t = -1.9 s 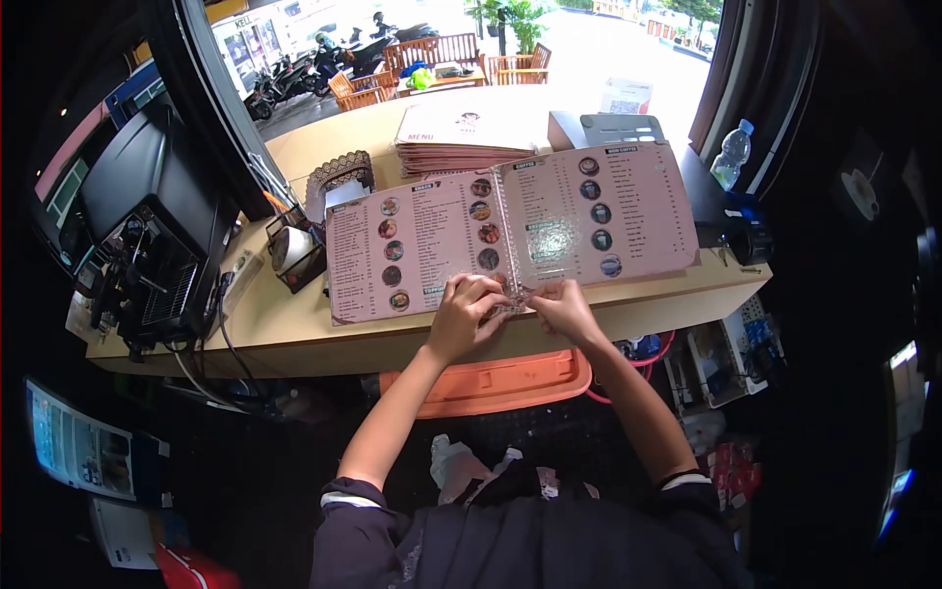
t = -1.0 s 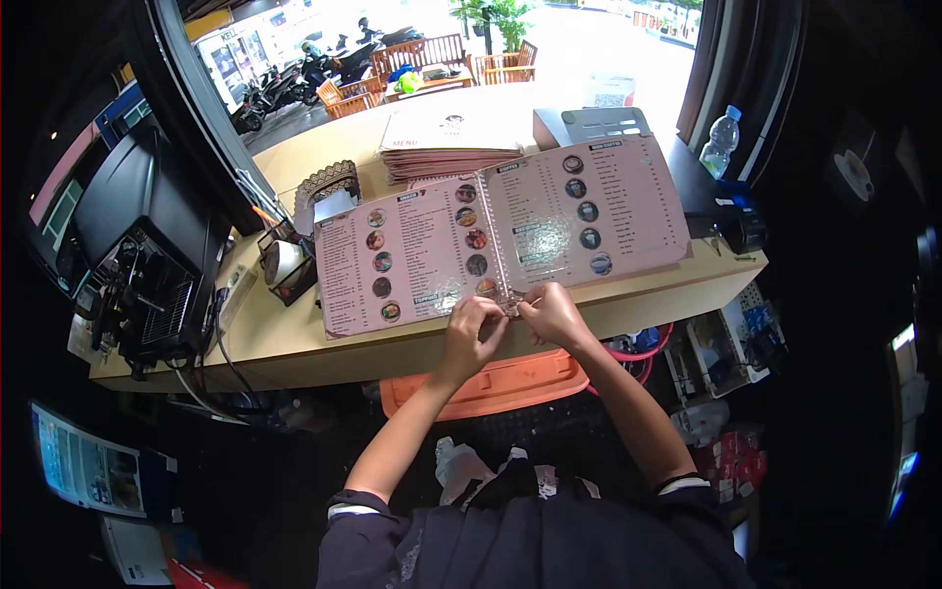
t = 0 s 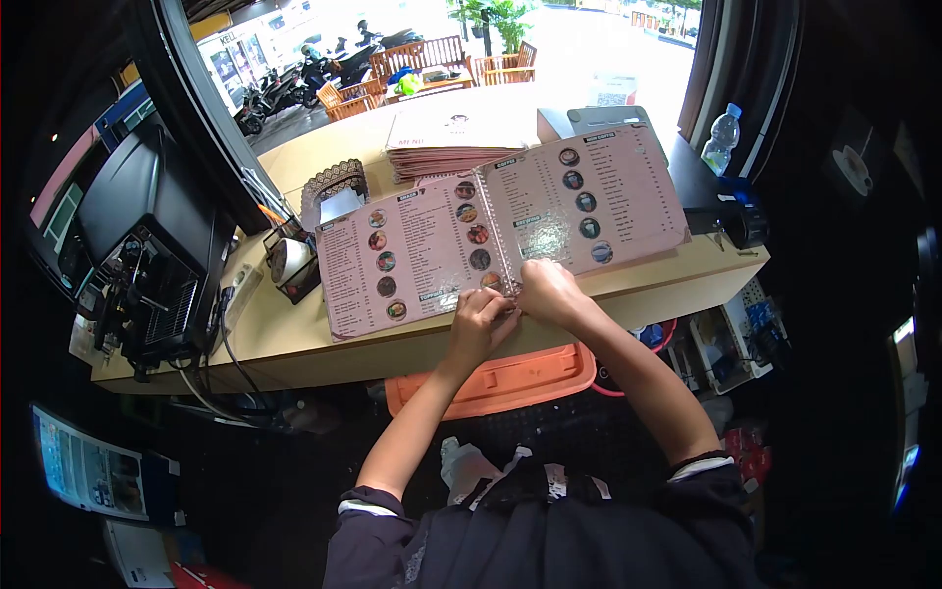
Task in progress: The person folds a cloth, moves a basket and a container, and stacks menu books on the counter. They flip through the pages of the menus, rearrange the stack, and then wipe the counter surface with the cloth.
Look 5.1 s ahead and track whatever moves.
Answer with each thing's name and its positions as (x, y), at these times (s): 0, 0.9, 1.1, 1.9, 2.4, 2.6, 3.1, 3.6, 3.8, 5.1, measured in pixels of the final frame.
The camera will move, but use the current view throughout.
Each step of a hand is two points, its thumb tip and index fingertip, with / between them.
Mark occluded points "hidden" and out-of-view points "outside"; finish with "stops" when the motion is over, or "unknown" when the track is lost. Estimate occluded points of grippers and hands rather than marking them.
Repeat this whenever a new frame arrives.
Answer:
pink spiral-bound menu book: (496, 230) (501, 233) (501, 229) (496, 254) (413, 210) (403, 217) (447, 219) (468, 236) (468, 257) (453, 130)
stack of pink menu books: (456, 143) (456, 143) (456, 143) (456, 143) (456, 143) (456, 143) (456, 143) (456, 143) (456, 143) (454, 165)
left hand: (514, 311)/(509, 303) (507, 307)/(503, 300) (505, 311)/(500, 301) (289, 263)/(302, 258) (281, 215)/(277, 193) (279, 234)/(269, 215) (430, 258)/(437, 216) (392, 268)/(364, 258) (406, 278)/(370, 268) (404, 119)/(415, 137)
right hand: (522, 294)/(533, 286) (528, 305)/(522, 302) (524, 297)/(522, 291) (598, 277)/(582, 287) (520, 222)/(508, 233) (506, 228)/(492, 243) (441, 285)/(436, 285) (580, 249)/(583, 267) (554, 234)/(573, 234) (492, 132)/(512, 135)

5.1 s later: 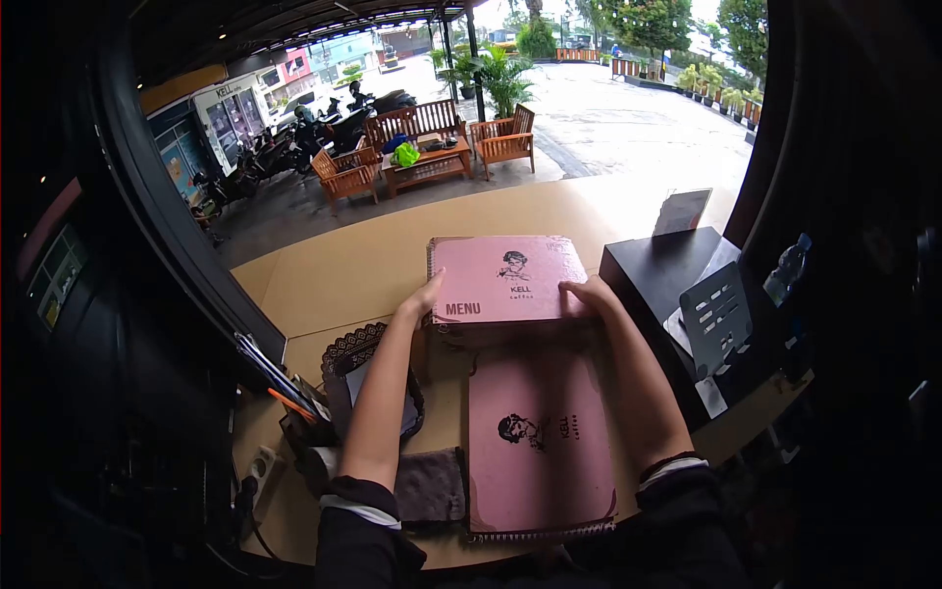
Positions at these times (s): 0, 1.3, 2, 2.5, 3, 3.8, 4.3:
pink spiral-bound menu book: (508, 278) (498, 283) (487, 269) (497, 296) stops
pink spiral-bound menu book: (539, 434) (539, 434) (539, 434) (539, 434) (550, 452) (592, 387) (451, 328)
stack of pink menu books: (511, 324) (493, 266) (490, 292) (493, 301) stops
left hand: (446, 265)/(455, 280) (430, 308)/(418, 269) (429, 276)/(418, 282) (510, 375)/(506, 355) (501, 394)/(494, 371) (507, 359)/(515, 318) (313, 319)/(341, 304)
right hand: (557, 283)/(574, 278) (550, 277)/(553, 264) (538, 268)/(554, 267) (546, 354)/(546, 326) (574, 387)/(577, 335) (603, 306)/(608, 281) (561, 300)/(586, 253)

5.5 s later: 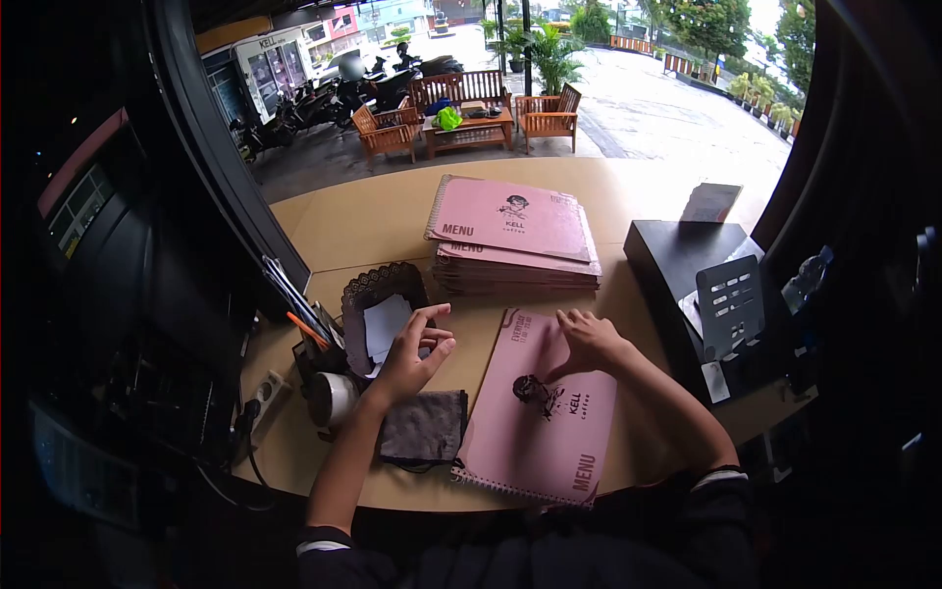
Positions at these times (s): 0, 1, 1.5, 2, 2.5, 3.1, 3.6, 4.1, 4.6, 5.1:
pink spiral-bound menu book: (542, 402) (582, 244) (559, 143) (516, 194) (521, 202) (526, 198) (533, 200) (521, 228) (517, 224) (525, 187)
stack of pink menu books: (515, 258) (515, 258) (515, 258) (515, 258) (520, 239) (522, 227) (529, 203) (520, 218) (520, 220) (525, 205)
left hand: (452, 339)/(446, 306) (415, 278)/(403, 259) (442, 222)/(433, 213) (414, 204)/(422, 215) (460, 206)/(467, 230) (448, 200)/(460, 216) (449, 239)/(445, 191) (439, 278)/(447, 219) (445, 269)/(446, 218) (469, 223)/(443, 204)
right hand: (549, 373)/(563, 312) (638, 168)/(638, 167) (641, 145)/(641, 152) (578, 195)/(581, 207) (559, 231)/(570, 238) (575, 225)/(575, 236) (583, 227)/(583, 208) (598, 253)/(589, 234) (588, 242)/(585, 227) (582, 209)/(578, 215)

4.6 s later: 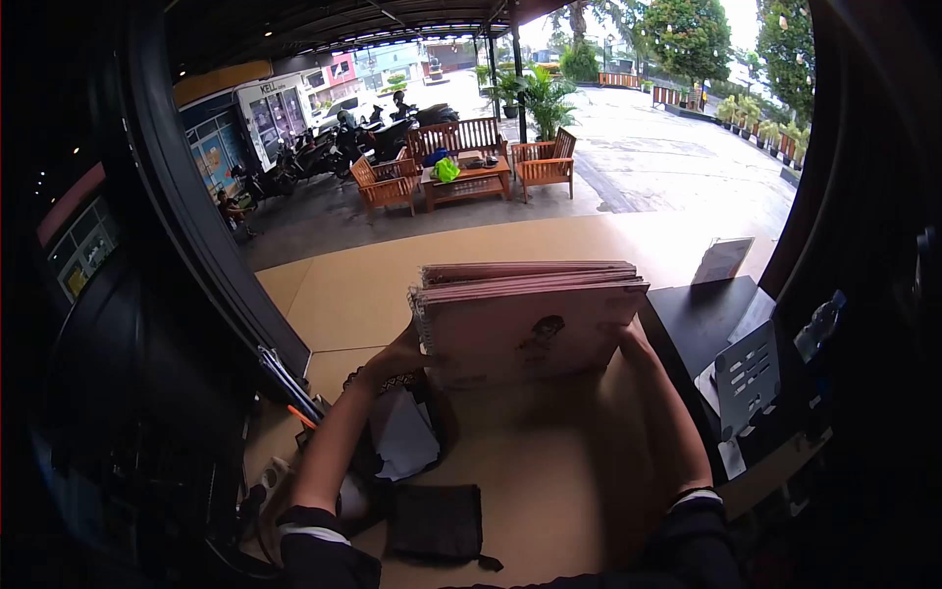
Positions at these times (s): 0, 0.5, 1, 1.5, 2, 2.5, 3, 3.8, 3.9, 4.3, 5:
pink spiral-bound menu book: (530, 336) (538, 283) (531, 266) (476, 271) (479, 274) (480, 276) (486, 281) stops
stack of pink menu books: (530, 317) (536, 293) (531, 275) (477, 281) (480, 282) (481, 285) (487, 289) (497, 292) stops
left hand: (451, 367)/(449, 307) (474, 311)/(445, 289) (480, 329)/(462, 320) (426, 296)/(400, 293) (449, 297)/(446, 310) (452, 300)/(456, 307) (451, 302)/(450, 311) (442, 301)/(420, 299) (444, 303)/(422, 298) (461, 323)/(428, 295) (461, 395)/(445, 339)
right hand: (600, 324)/(596, 306) (592, 285)/(587, 289) (541, 282)/(537, 295) (436, 294)/(419, 299) (568, 245)/(567, 244) (542, 262)/(534, 253) (551, 261)/(554, 258) (578, 298)/(594, 279) (563, 290)/(564, 270) (547, 293)/(555, 265) (511, 374)/(519, 324)

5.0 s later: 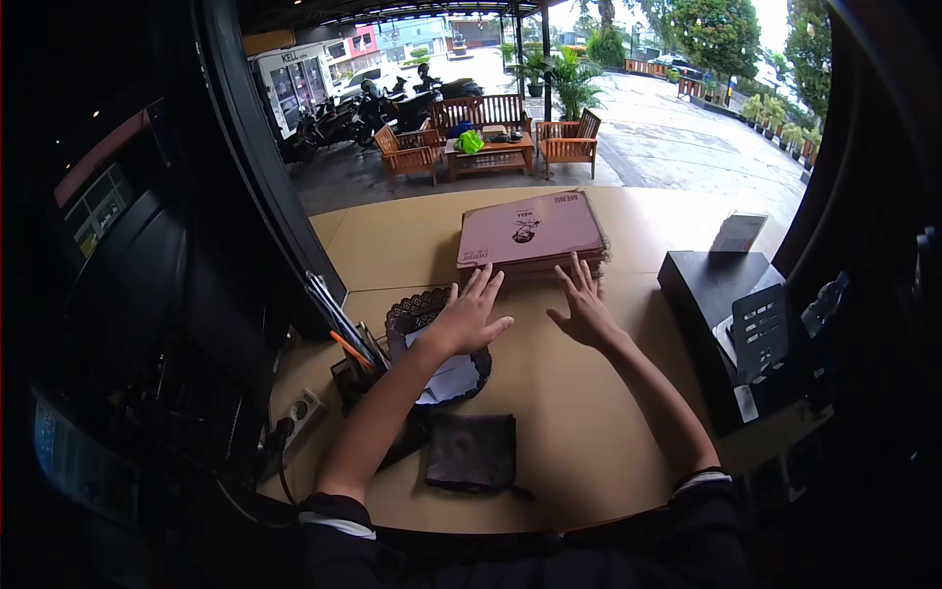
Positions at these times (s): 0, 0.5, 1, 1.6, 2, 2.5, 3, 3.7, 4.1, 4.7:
dark woven basket with papers: (439, 349) (444, 341) (626, 405) (646, 429) stops
black mesh organizer with pens and tape: (361, 386) (361, 386) (361, 386) (361, 386) (382, 402) (396, 399) (639, 405) (682, 405) stops
left hand: (509, 319)/(495, 268) (420, 416)/(408, 382) (530, 480)/(521, 453) (439, 514)/(429, 490) (302, 502)/(296, 482) (327, 460)/(327, 439) (562, 440)/(554, 408) (652, 461)/(640, 423) (490, 475)/(479, 464) (403, 475)/(397, 468)
right hand: (550, 308)/(560, 263) (493, 357)/(487, 369) (684, 414)/(673, 424) (586, 463)/(597, 425) (413, 416)/(424, 408) (439, 422)/(450, 427) (689, 434)/(690, 443) (717, 424)/(727, 423) (650, 455)/(655, 443) (409, 458)/(425, 452)

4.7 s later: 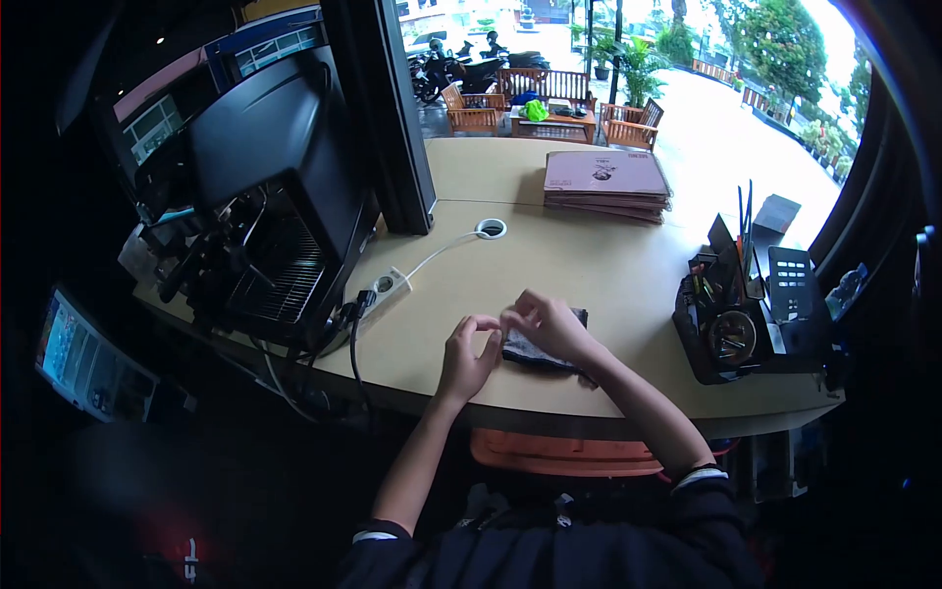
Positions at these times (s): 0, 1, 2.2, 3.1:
gray cleaning cloth: (545, 340) (553, 324) (550, 306) (515, 290)
left hand: (497, 331)/(492, 325) (535, 314)/(514, 290) (507, 252)/(509, 253) (367, 317)/(351, 271)
right hand: (510, 311)/(521, 312) (595, 284)/(594, 288) (604, 280)/(606, 280) (480, 292)/(481, 267)

